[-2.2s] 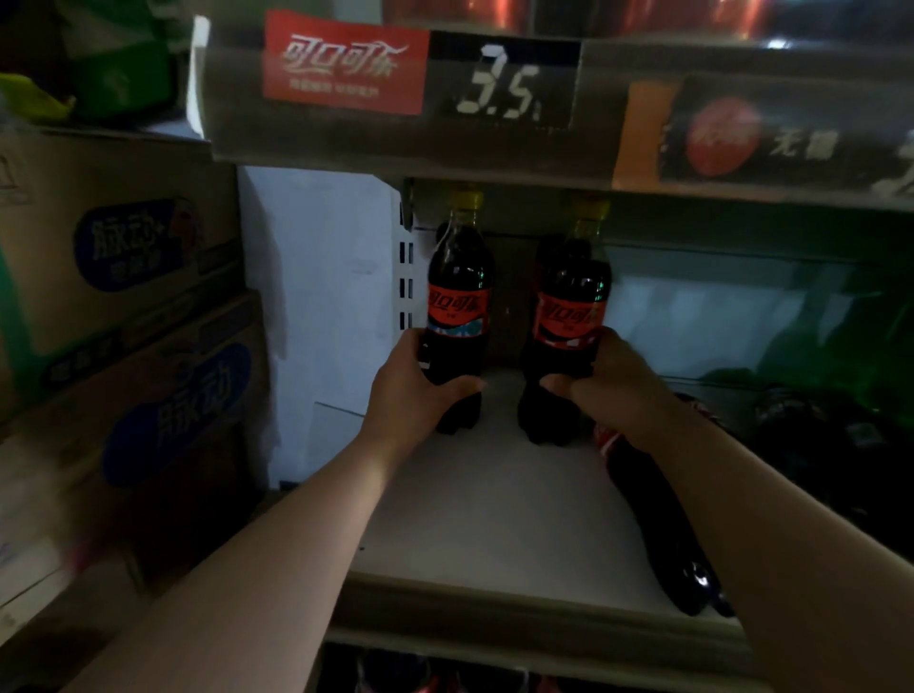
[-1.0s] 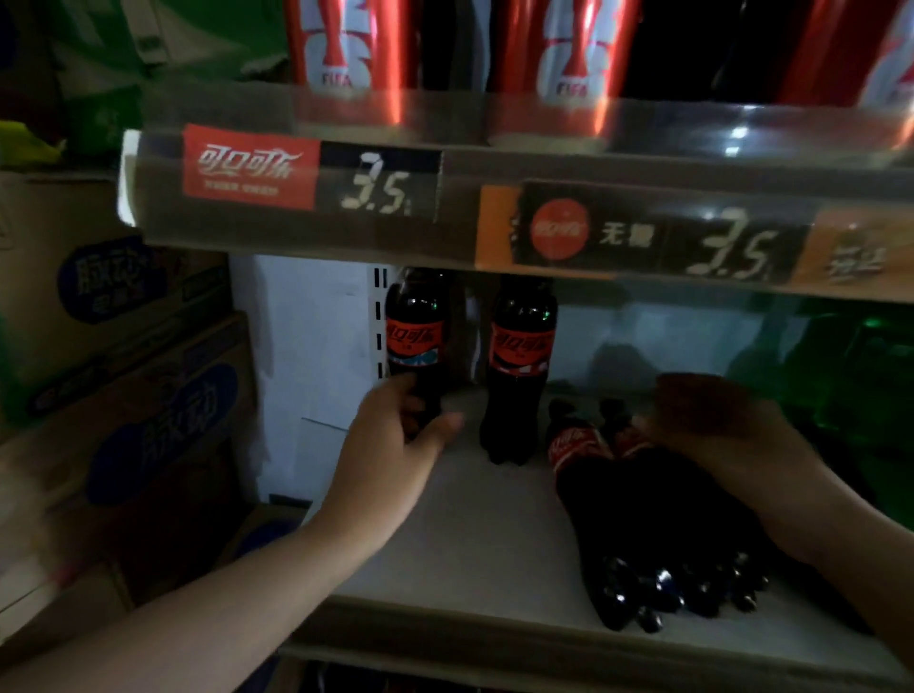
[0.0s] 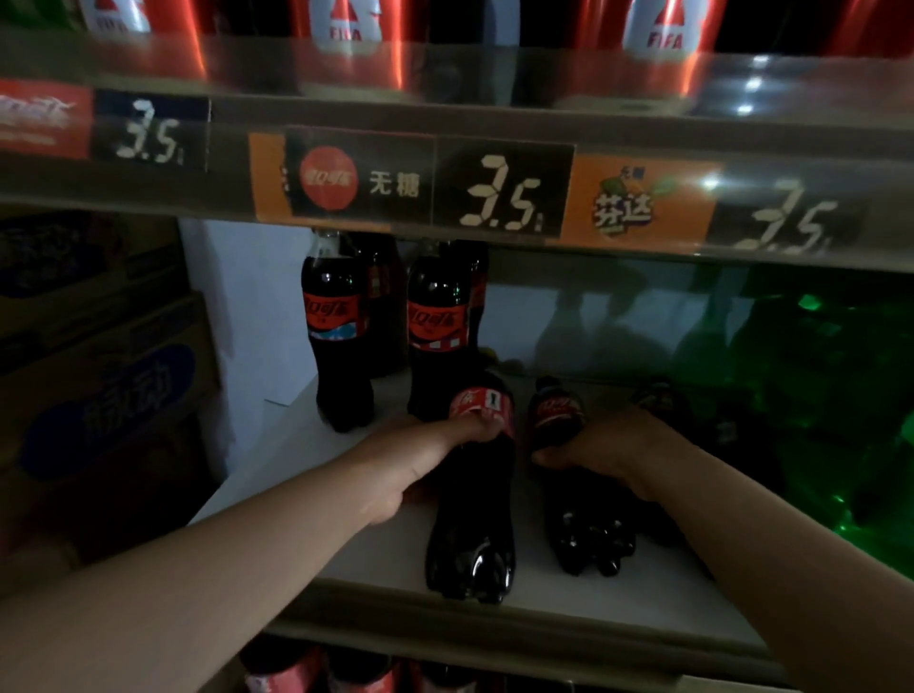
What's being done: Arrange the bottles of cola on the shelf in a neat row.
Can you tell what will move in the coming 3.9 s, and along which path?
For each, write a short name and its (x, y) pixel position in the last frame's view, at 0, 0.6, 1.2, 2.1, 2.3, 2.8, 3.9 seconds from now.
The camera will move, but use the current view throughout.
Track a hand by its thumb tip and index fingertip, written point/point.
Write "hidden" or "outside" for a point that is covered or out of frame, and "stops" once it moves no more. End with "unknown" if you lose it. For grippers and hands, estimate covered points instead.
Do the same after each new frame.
cola bottle with red label, white lettering: (476, 474) (490, 401) (507, 406) (535, 364) (547, 338) (547, 310) (544, 304)
cola bottle with red label, white lettering: (577, 474) (612, 406) (643, 439) (611, 363) (611, 335) (611, 311) (633, 306)
left hand: (503, 430)/(477, 429) (507, 416)/(499, 376) (519, 474)/(488, 388) (544, 426)/(524, 377) (556, 395)/(520, 354) (553, 352)/(517, 323) (555, 348)/(510, 308)
right hand: (529, 457)/(546, 429) (570, 450)/(597, 393) (583, 534)/(620, 418) (573, 417)/(586, 371) (563, 380)/(588, 338) (582, 340)/(603, 314) (595, 343)/(613, 315)

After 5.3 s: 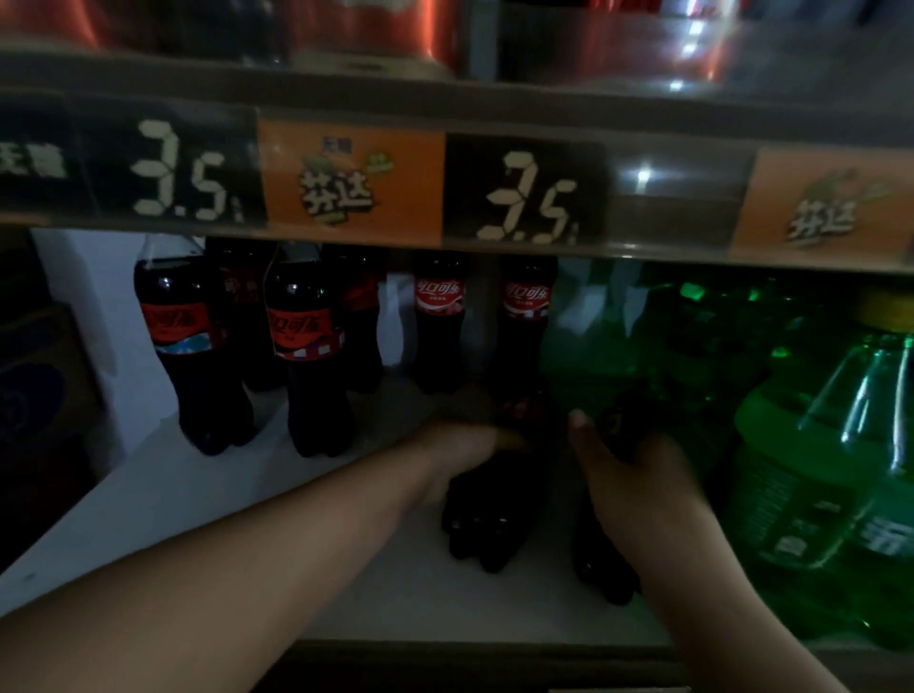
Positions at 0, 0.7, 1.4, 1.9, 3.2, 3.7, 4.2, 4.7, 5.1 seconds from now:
cola bottle with red printed label, yellow cap: (500, 479) (327, 512) (344, 445) (353, 439) (407, 430) (421, 385) (429, 358) stops
cola bottle with red printed label, yellow cap: (614, 493) (591, 470) (573, 434) (590, 423) (544, 397) (559, 366) (550, 341) stops
left hand: (531, 447)/(518, 432) (393, 470)/(376, 466) (388, 515)/(392, 415) (427, 498)/(396, 396) (458, 510)/(420, 421) (448, 459)/(432, 408) (427, 421)/(425, 379) (445, 443)/(418, 396) (441, 439)/(422, 392)
right hand: (571, 406)/(583, 410) (556, 466)/(570, 469) (503, 533)/(584, 405) (502, 493)/(596, 414) (483, 515)/(540, 439) (510, 462)/(541, 415) (517, 420)/(541, 386) stops

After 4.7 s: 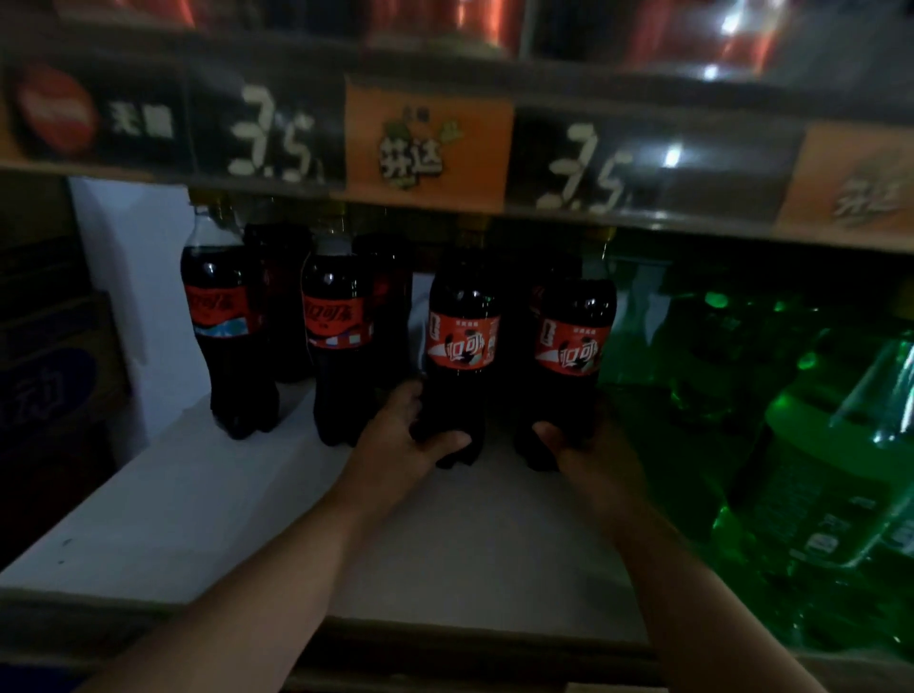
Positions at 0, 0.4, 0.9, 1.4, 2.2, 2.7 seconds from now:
right hand: (535, 423)/(565, 387) (535, 422)/(558, 387) (515, 450)/(530, 413) (527, 436)/(552, 393) (535, 441)/(557, 396) (525, 456)/(568, 416)

